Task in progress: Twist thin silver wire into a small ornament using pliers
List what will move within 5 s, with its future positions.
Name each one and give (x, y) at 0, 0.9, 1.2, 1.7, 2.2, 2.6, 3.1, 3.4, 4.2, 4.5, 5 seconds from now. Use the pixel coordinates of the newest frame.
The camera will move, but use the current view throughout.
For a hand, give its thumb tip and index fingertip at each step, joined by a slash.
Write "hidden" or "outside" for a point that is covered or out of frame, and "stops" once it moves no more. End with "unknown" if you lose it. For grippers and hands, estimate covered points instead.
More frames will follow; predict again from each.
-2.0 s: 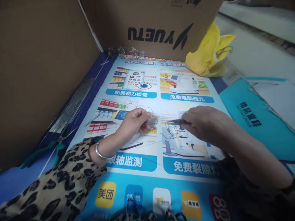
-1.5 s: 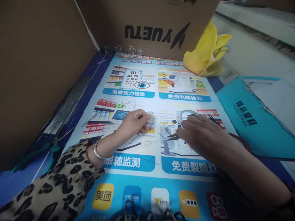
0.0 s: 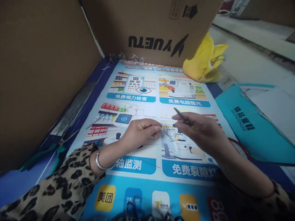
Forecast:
yellow-handled needle-nose pliers: (183, 117) (168, 119) (166, 120) (163, 124) (156, 132) stops
thin silver wire ornament: (165, 129) (157, 124) (157, 125) (157, 127) (148, 120) stops
left hand: (160, 127)/(162, 131) (156, 123)/(155, 124) (158, 124)/(155, 126) (158, 124)/(154, 126) (145, 111)/(143, 114) (148, 114)/(145, 115) (150, 116)/(146, 117) (150, 116)/(151, 118) (147, 114)/(145, 115) (147, 114)/(145, 117) (148, 116)/(146, 118)
right hand: (176, 123)/(173, 120) (160, 126)/(162, 127) (158, 127)/(160, 127) (156, 129)/(158, 130) (155, 134)/(153, 146) (155, 132)/(155, 144) (155, 132)/(155, 144) (155, 133)/(157, 144) (158, 131)/(159, 145) (157, 133)/(157, 148) (156, 132)/(158, 148)

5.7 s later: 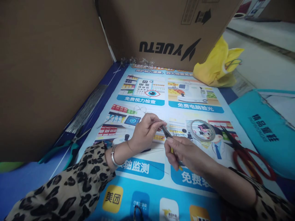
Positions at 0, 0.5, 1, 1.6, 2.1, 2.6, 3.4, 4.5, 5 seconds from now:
left hand: (161, 123)/(160, 123) (161, 121)/(157, 122) (163, 122)/(158, 122) (162, 121)/(159, 122) (162, 122)/(159, 123) (161, 121)/(158, 123) (160, 117)/(156, 119) (160, 118)/(159, 120) (157, 116)/(157, 117)
right hand: (167, 138)/(169, 153) (166, 138)/(171, 151) (168, 141)/(175, 151) (166, 138)/(170, 151) (165, 137)/(170, 150) (165, 137)/(169, 150) (166, 140)/(170, 152) (162, 141)/(167, 155) (164, 141)/(168, 155)

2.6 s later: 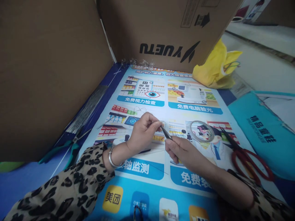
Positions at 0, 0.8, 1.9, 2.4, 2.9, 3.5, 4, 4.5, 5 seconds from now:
left hand: (161, 122)/(158, 124) (160, 118)/(156, 120) (160, 119)/(159, 121) (157, 116)/(157, 118) (159, 118)/(158, 119) (160, 119)/(162, 122) (162, 119)/(162, 122) (158, 118)/(160, 119) (160, 120)/(161, 122)

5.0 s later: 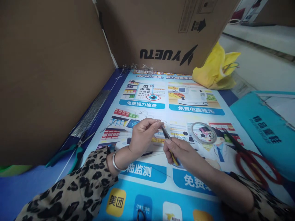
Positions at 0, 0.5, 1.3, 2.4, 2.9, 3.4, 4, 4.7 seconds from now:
yellow-handled needle-nose pliers: (167, 136) (167, 136) (168, 140) (169, 136) (171, 141) (174, 144) (176, 134) (174, 136)
thin silver wire ornament: (161, 125) (162, 125) (161, 131) (163, 129) (162, 132) stops
left hand: (160, 123)/(162, 124) (162, 124)/(162, 125) (163, 125)/(162, 132) (164, 125)/(164, 133) (162, 129)/(159, 135) (164, 133)/(160, 140) (160, 135)/(157, 139) (162, 137)/(157, 143)
right hand: (165, 138)/(166, 150) (165, 138)/(167, 151) (166, 145)/(172, 155) (168, 140)/(171, 152) (168, 143)/(176, 154) (172, 146)/(178, 153) (176, 138)/(181, 138) (172, 139)/(176, 140)

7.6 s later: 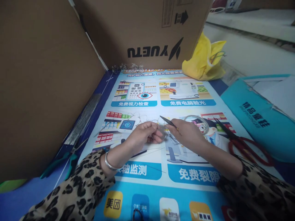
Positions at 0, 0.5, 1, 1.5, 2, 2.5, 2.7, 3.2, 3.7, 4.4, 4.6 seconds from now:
yellow-handled needle-nose pliers: (170, 122) (170, 122) (167, 126) (166, 126) (166, 126) (167, 127) stops
right hand: (168, 125)/(173, 129) (168, 125)/(173, 127) (168, 129)/(172, 128) (170, 129)/(174, 129) (171, 127)/(175, 129) (172, 128)/(175, 129) (171, 129)/(175, 129) stops

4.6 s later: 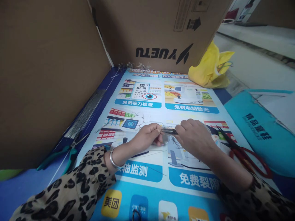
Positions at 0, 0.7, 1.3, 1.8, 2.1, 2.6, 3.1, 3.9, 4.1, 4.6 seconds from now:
left hand: (163, 128)/(162, 134) (162, 128)/(162, 134) (162, 128)/(161, 134) (161, 128)/(161, 134) (162, 129)/(161, 134) (161, 127)/(160, 132) (155, 123)/(156, 125) (159, 126)/(160, 129) stops
right hand: (176, 134)/(180, 133) (176, 133)/(179, 134) (174, 134)/(178, 134) (176, 132)/(180, 134) (176, 132)/(180, 134) (174, 134)/(178, 135) (166, 136)/(174, 136) (166, 139)/(174, 135) (165, 140)/(174, 137) (167, 139)/(174, 135)

